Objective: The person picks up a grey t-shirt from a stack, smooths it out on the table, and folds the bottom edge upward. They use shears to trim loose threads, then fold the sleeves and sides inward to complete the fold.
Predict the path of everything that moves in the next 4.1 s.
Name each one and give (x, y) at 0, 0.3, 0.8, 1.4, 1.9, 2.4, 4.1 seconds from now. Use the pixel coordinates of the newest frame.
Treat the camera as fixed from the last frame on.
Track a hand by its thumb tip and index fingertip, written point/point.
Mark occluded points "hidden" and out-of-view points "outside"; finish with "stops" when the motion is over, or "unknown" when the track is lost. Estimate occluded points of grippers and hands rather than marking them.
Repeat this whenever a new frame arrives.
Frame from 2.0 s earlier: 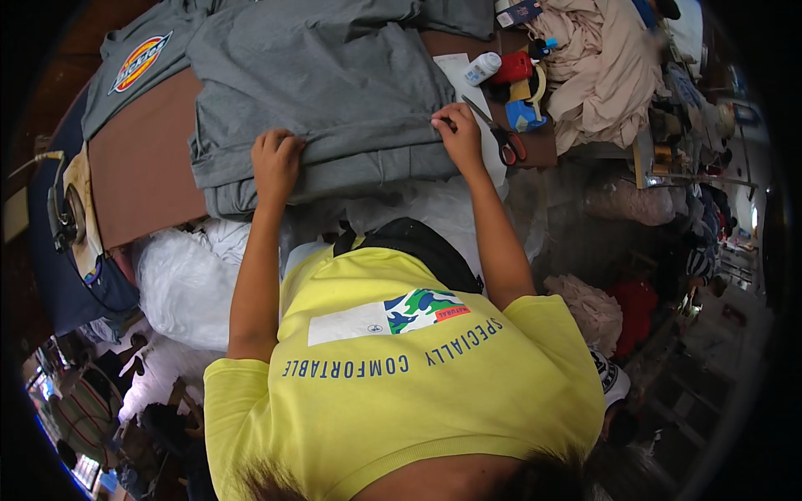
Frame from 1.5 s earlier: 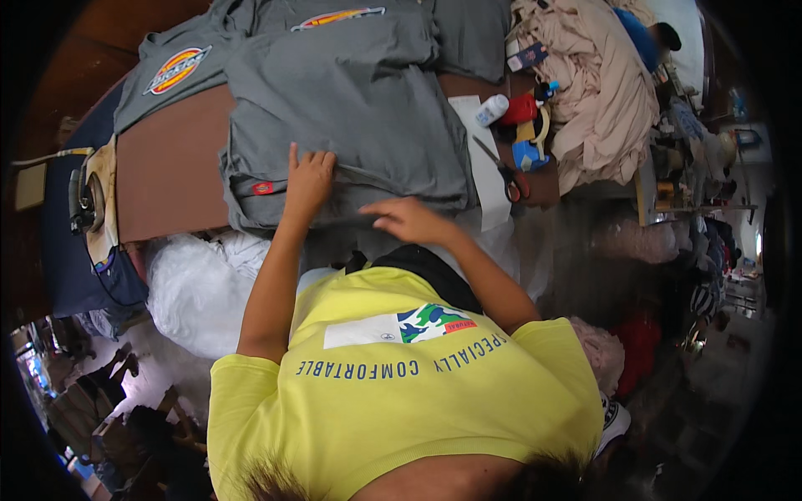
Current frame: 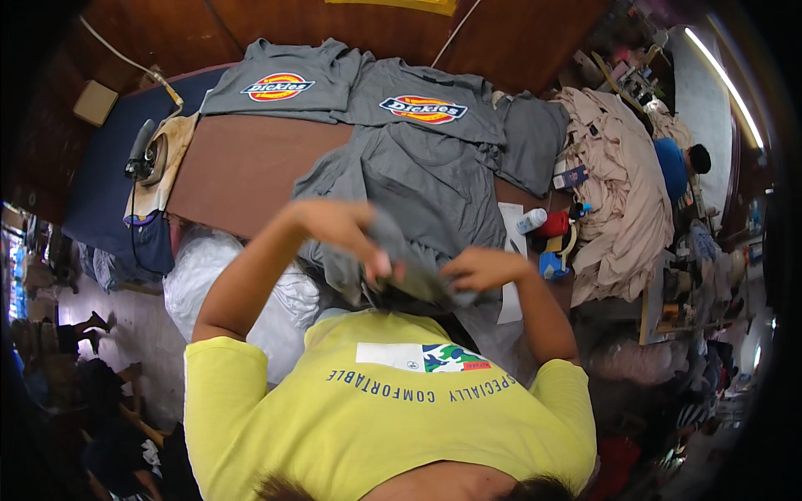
grey Dickies t-shirt: (401, 232) (438, 246) (419, 171) (427, 174) (461, 162) (429, 163) (474, 83)
left hand: (383, 271)/(388, 270) (307, 303)/(324, 298) (379, 108)/(369, 87) (315, 258)/(318, 246) (528, 190)/(566, 176) outside outside
right hand: (457, 287)/(443, 282) (573, 243)/(573, 231) (479, 177)/(478, 172) (497, 277)/(505, 275) (530, 191)/(556, 179) (503, 237)/(501, 230) (698, 130)/(701, 120)

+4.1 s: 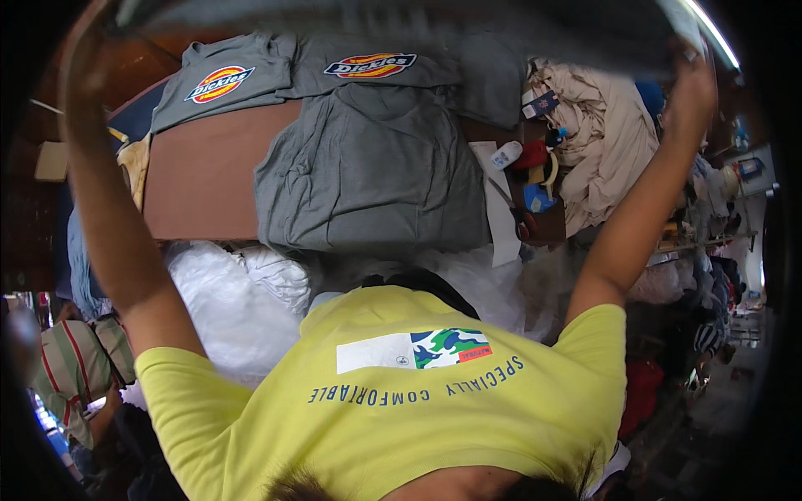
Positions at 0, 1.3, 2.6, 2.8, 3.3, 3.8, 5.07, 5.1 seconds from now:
grey Dickies t-shirt: (401, 19) (378, 166) (374, 155) (372, 147) stops
shears with black and red handles: (516, 213) (516, 213) (513, 216) (516, 237) (492, 249) (494, 242) (488, 251) (489, 249)
left hand: (117, 16)/outside (267, 242)/(260, 237) (473, 219)/(475, 212) (471, 219)/(469, 215) (476, 204)/(474, 201) (477, 207)/(476, 202) (469, 197)/(459, 194) (469, 197)/(460, 195)
right hand: (672, 41)/(673, 31) (499, 239)/(501, 229) (519, 237)/(524, 222) (519, 254)/(528, 237) (495, 273)/(505, 249) (500, 267)/(507, 243) (496, 272)/(501, 252) (497, 272)/(502, 251)

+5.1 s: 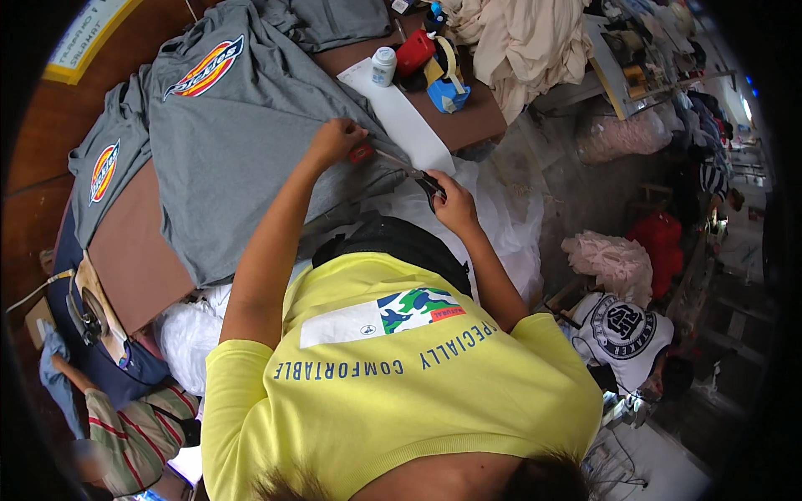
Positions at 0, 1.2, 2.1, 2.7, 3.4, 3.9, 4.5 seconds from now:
grey Dickies t-shirt: (244, 140) (246, 139) (249, 142) (247, 132) (245, 144) (293, 225) (267, 224)
shears with black and red handles: (419, 175) (413, 166) (420, 121) (427, 118) stops
left hand: (365, 133)/(356, 135) (358, 137)/(359, 131) (305, 242)/(305, 247) (171, 219)/(166, 227) (183, 239)/(179, 247) (232, 290)/(233, 287) (210, 274)/(229, 263)
right hand: (436, 197)/(432, 173) (432, 187)/(425, 161) (438, 144)/(433, 122) (359, 107)/(370, 98) (404, 159)/(419, 158) (412, 246)/(420, 252) (338, 163)/(316, 188)

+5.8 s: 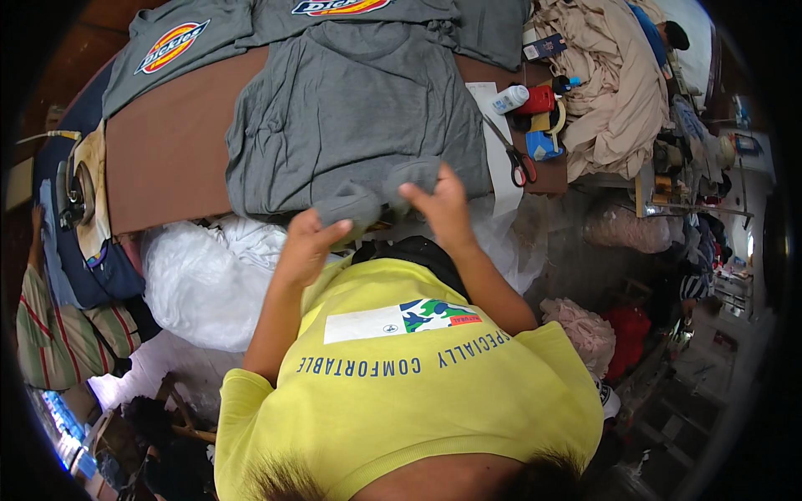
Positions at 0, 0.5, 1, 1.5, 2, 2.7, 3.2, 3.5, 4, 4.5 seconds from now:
grey Dickies t-shirt: (373, 207) (370, 191) (360, 147) (362, 148) (365, 155) (365, 167) (362, 147) stops
left hand: (348, 222)/(350, 207) (174, 162)/(189, 141) (257, 161)/(257, 149) (298, 239)/(289, 227) (270, 238)/(260, 226) (237, 232)/(230, 235) (308, 180)/(302, 154) (302, 110)/(293, 82) (272, 87)/(260, 84) (271, 73)/(257, 71)
right hand: (401, 189)/(411, 167) (563, 120)/(544, 104) (464, 131)/(455, 126) (463, 205)/(453, 184) (475, 209)/(477, 198) (486, 212)/(491, 206) (414, 179)/(412, 152) (421, 99)/(426, 75) (449, 88)/(454, 79) (437, 57)/(439, 58)

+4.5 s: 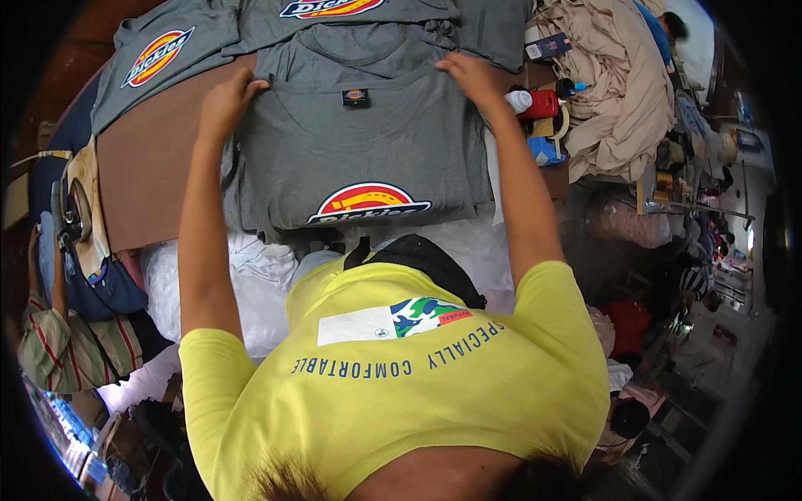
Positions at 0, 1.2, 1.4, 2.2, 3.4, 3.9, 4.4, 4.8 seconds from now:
grey Dickies t-shirt: (360, 157) (363, 151) (359, 154) (363, 153) (363, 175) (358, 159) stops
left hand: (264, 83)/(250, 81) (442, 216)/(457, 180) (403, 158)/(411, 135) (251, 109)/(230, 105) (233, 242)/(229, 241) (339, 201)/(339, 175) (309, 110)/(302, 76) (441, 208)/(450, 168)
right hand: (439, 63)/(441, 62) (417, 53)/(428, 57) (420, 63)/(435, 63) (435, 88)/(444, 76) (484, 224)/(488, 219) (383, 204)/(376, 177) (421, 110)/(431, 83) (421, 87)/(429, 81)

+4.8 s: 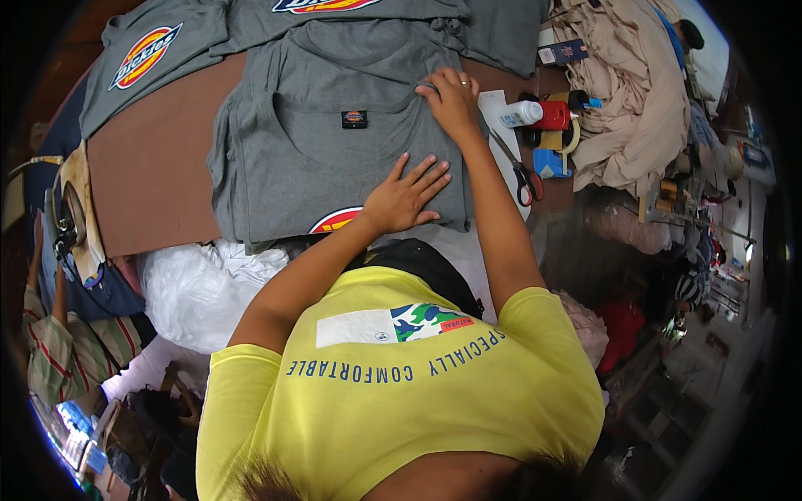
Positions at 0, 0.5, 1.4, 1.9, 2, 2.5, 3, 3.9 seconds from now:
grey Dickies t-shirt: (351, 165) (353, 163) (352, 162) (350, 160) (351, 161) (350, 159) (349, 162) (353, 188)
left hand: (438, 218)/(449, 177) (439, 218)/(446, 177) (267, 85)/(250, 83) (253, 87)/(247, 87) (251, 83)/(248, 87) (245, 80)/(232, 86) (230, 100)/(251, 103) (352, 207)/(364, 179)
right hand: (420, 88)/(428, 80) (426, 60)/(425, 62) (427, 71)/(431, 68) (441, 76)/(450, 67) (438, 81)/(449, 72) (447, 69)/(464, 64) (460, 83)/(442, 88) (423, 192)/(400, 218)

